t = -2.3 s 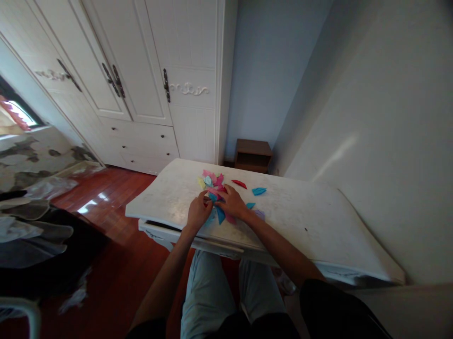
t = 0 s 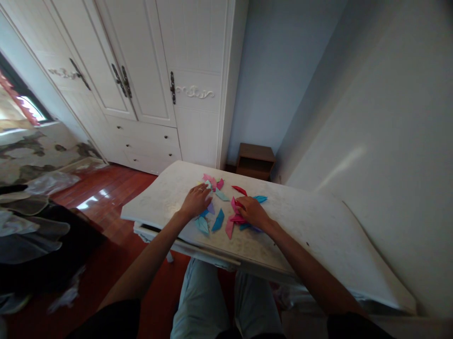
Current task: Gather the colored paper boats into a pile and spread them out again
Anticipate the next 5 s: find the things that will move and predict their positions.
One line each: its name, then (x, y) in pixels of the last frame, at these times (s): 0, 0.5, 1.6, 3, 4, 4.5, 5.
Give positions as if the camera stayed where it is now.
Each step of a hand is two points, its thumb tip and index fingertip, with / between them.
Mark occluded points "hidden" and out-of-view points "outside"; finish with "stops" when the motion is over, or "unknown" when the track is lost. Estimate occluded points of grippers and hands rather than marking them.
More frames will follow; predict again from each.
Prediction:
bright blue paper boat: (260, 199) (260, 199) (260, 199) (260, 199) (260, 199) (264, 199) (273, 204)
red paper boat: hidden (190, 215) (190, 215) hidden (185, 216) (179, 210) (173, 203)
blue paper boat: (204, 213) (204, 213) (204, 213) (204, 213) (204, 213) (200, 202) (202, 203)
magenta paper boat: hidden hidden hidden (249, 205) (249, 205) (252, 206) (260, 206)
rose pink paper boat: (219, 184) hidden hidden (226, 188) stops
left hand: (210, 199)/(211, 190) (212, 196)/(215, 188) (208, 187)/(212, 185) (213, 196)/(212, 186) (192, 217)/(181, 203) (204, 216)/(194, 204) (202, 212)/(199, 199)
right hand: (237, 207)/(235, 203) (220, 191)/(214, 186) (220, 184)/(218, 179) (229, 185)/(227, 185) (255, 190)/(246, 179) (247, 212)/(247, 201) (237, 214)/(235, 204)

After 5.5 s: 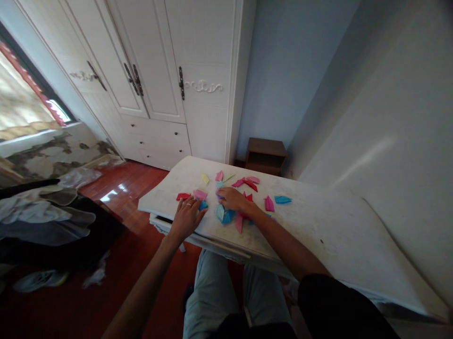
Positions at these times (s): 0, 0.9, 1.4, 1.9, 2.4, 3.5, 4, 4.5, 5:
mint paper boat: (220, 213) (220, 213) (219, 208) (213, 208) (206, 207) hidden hidden (207, 209) (207, 209)
blue paper boat: (203, 205) (202, 199) (202, 196) (202, 196) (202, 196) (202, 196) (197, 191) (200, 194) (200, 194)
purple paper boat: hidden hidden (270, 222) (278, 227) stops
teal blue paper boat: (256, 219) (255, 221) (262, 221) (268, 221) stops
magenta paper boat: (248, 214) (248, 214) (258, 220) (264, 200) (261, 189) stops
left hand: (205, 210)/(203, 202) (207, 204)/(209, 192) (228, 228)/(228, 211) (216, 220)/(217, 211) (215, 218)/(215, 210) (220, 213)/(218, 202) (210, 198)/(203, 195) (249, 220)/(249, 209) (247, 209)/(247, 200)
right hand: (220, 201)/(217, 198) (258, 223)/(251, 213) (261, 224)/(259, 211) (264, 205)/(264, 194) (266, 192)/(264, 192) (252, 180)/(249, 178) (280, 211)/(274, 205) (319, 236)/(313, 231) (318, 239)/(311, 233)

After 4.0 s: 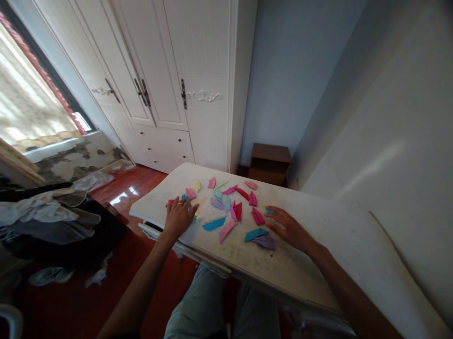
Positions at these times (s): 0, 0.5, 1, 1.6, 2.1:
left hand: (197, 207)/(192, 202) (232, 233)/(234, 220) (232, 220)/(235, 211) (240, 222)/(243, 208) (233, 219)/(235, 209)
right hand: (268, 224)/(262, 217) (309, 256)/(305, 248) (307, 258)/(302, 251) stops

